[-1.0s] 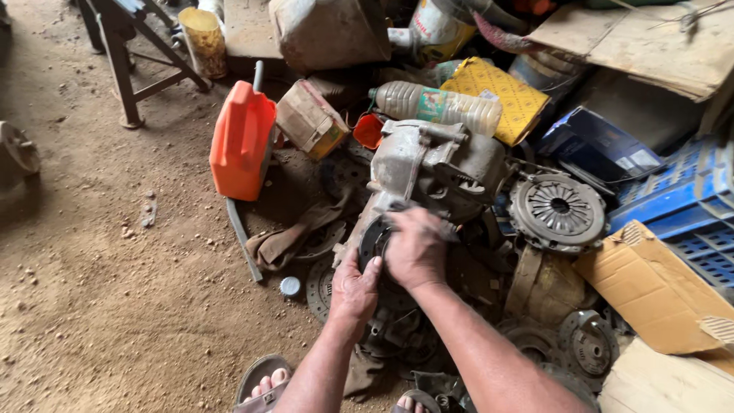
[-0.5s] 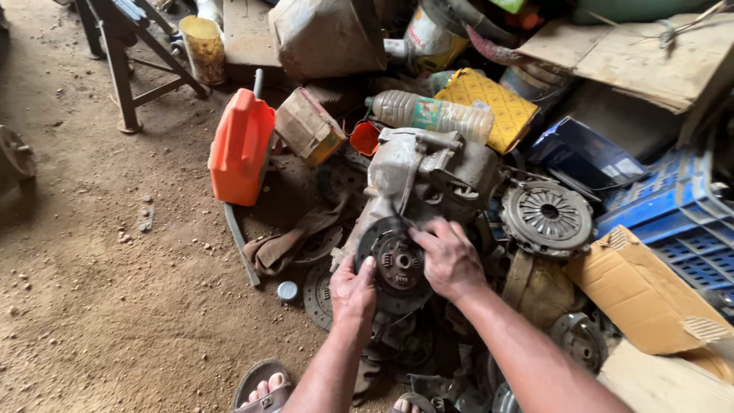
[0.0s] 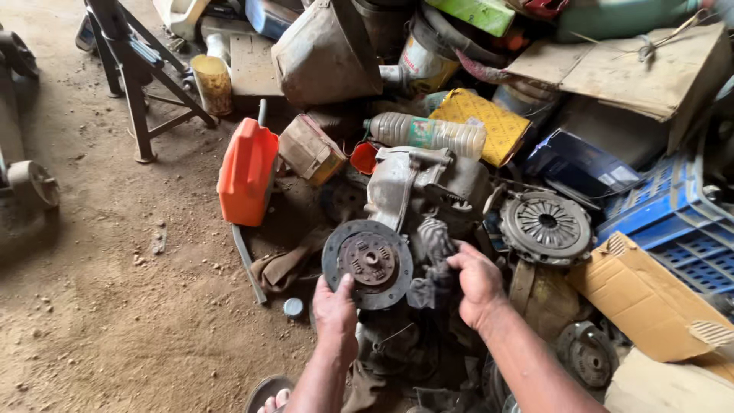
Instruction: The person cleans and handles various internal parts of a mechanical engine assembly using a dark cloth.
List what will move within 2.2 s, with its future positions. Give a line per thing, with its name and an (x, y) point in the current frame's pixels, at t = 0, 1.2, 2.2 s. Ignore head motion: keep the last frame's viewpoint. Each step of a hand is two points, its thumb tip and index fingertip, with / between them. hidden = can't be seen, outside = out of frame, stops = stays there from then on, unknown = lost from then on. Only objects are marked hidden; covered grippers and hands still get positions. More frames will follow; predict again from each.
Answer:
dark cloth rag: (431, 262) (415, 251) (342, 266)
left hand: (347, 270)/(343, 262) (334, 277)/(353, 277) (309, 267)/(350, 266)
right hand: (452, 253)/(447, 238) (430, 234)/(421, 220) (351, 300)/(338, 285)

